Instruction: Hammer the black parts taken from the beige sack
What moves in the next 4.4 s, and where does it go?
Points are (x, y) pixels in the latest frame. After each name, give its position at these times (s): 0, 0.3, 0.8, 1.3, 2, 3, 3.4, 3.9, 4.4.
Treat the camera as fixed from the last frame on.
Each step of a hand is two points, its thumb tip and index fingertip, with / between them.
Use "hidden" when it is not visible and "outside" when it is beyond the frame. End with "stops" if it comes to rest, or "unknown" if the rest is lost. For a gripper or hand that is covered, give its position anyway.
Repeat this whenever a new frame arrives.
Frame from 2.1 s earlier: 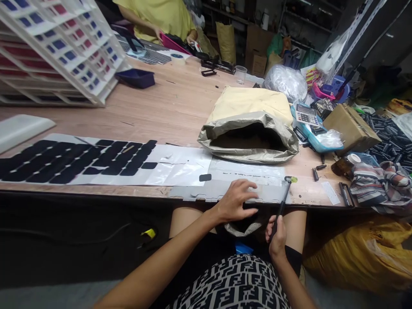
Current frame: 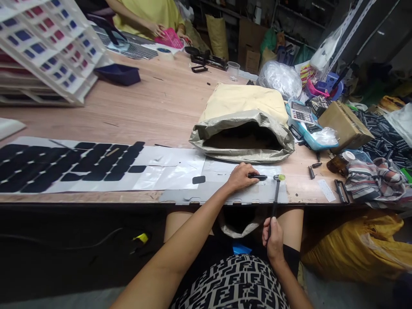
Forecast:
small mallet with black handle and yellow tip: (275, 203) (269, 201) (261, 203) (275, 204) (275, 205) (275, 202) (274, 205) (275, 204) (277, 202)
small black plastic part: hidden hidden hidden hidden hidden hidden (267, 150) (259, 176) (260, 175)
left hand: (257, 180)/(259, 176) (258, 179)/(259, 176) (258, 179)/(259, 175) (258, 175)/(259, 175) (256, 169)/(253, 179) (274, 143)/(273, 139) (270, 154)/(266, 151) (259, 179)/(260, 174) (260, 179)/(260, 175)
right hand: (275, 217)/(265, 225) (269, 216)/(260, 225) (263, 217)/(255, 227) (267, 216)/(262, 222) (263, 215)/(255, 220) (260, 217)/(252, 223) (261, 215)/(252, 222) (263, 216)/(256, 219) (268, 215)/(263, 215)

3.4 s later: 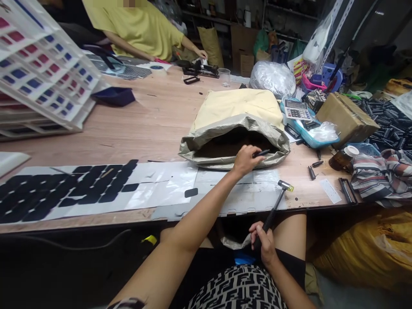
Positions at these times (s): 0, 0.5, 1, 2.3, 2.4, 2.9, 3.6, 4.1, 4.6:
small mallet with black handle and yellow tip: (273, 211) (274, 211) (275, 209) (282, 209) stops
small black plastic part: (261, 153) (256, 181) (256, 180) (257, 180) (259, 181) hidden hidden hidden hidden
left hand: (265, 157)/(261, 154) (256, 184)/(256, 179) (256, 184)/(257, 180) (256, 183)/(257, 180) (258, 186)/(258, 182) (246, 220)/(252, 214) (274, 152)/(269, 150) (264, 148)/(263, 144) (253, 187)/(255, 182)
right hand: (259, 224)/(251, 231) (261, 225)/(256, 228) (265, 224)/(262, 223) (276, 218)/(269, 220) (279, 217)/(271, 220) (278, 217)/(270, 220) stops

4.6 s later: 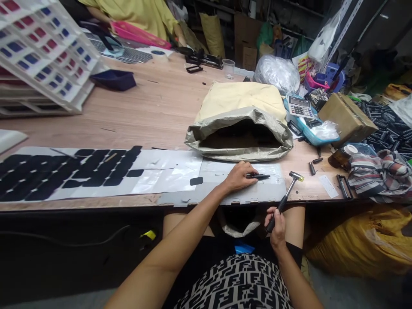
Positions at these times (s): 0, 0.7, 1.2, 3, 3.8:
small mallet with black handle and yellow tip: (284, 201) (269, 201) (265, 200) (282, 204) (282, 203)
left hand: (256, 179)/(258, 174) (255, 177)/(256, 173) (256, 177)/(258, 173) (262, 141)/(262, 138) (257, 178)/(257, 174)
right hand: (278, 209)/(269, 211) (262, 219)/(259, 218) (259, 219)/(256, 217) (274, 210)/(267, 214) (273, 211)/(270, 213)

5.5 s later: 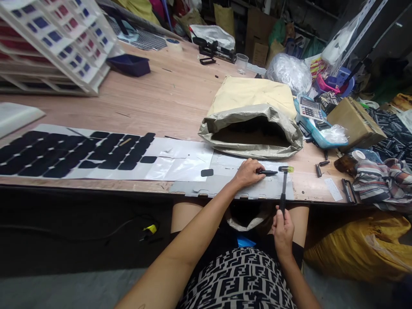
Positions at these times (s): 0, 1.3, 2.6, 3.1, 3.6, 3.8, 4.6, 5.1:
small mallet with black handle and yellow tip: (283, 196) (292, 199) hidden (278, 195) (288, 197) (293, 198) stops
left hand: (263, 175)/(264, 172) (244, 136)/(241, 133) (265, 173)/(267, 169) (266, 173)/(268, 169) (265, 174)/(268, 169) (267, 174)/(268, 170) (248, 205)/(257, 206) (258, 187)/(258, 184)

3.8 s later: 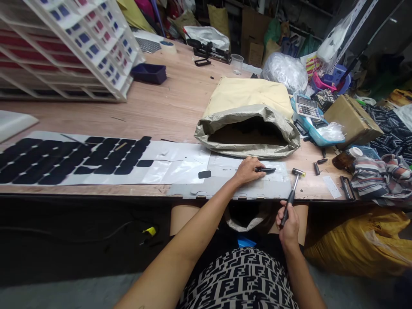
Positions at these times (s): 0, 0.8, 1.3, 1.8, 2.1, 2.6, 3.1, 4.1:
small black plastic part: hidden hidden hidden hidden (243, 132) (263, 168) stops
left hand: (265, 173)/(266, 169) (246, 205)/(255, 206) (256, 186)/(256, 183) (251, 134)/(243, 133) (250, 136)/(245, 134) (263, 172)/(262, 167) stops

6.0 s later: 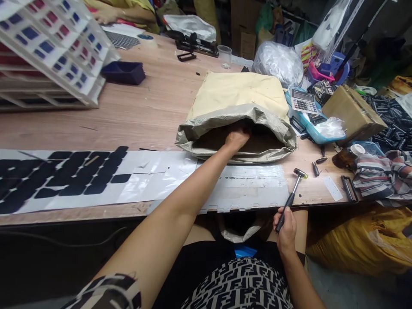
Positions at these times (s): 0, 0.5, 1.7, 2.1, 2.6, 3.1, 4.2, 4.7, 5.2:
small mallet with black handle and yellow tip: (291, 197) (290, 199) (272, 199) (267, 201) (295, 201) (295, 202) (297, 203) (296, 196) (296, 196)
right hand: (288, 207)/(279, 212) (288, 207)/(279, 212) (271, 217)/(269, 217) (266, 218)/(264, 218) (293, 205)/(285, 209) (293, 208)/(286, 212) (295, 208)/(285, 213) (292, 202)/(284, 212) (293, 202)/(283, 216)

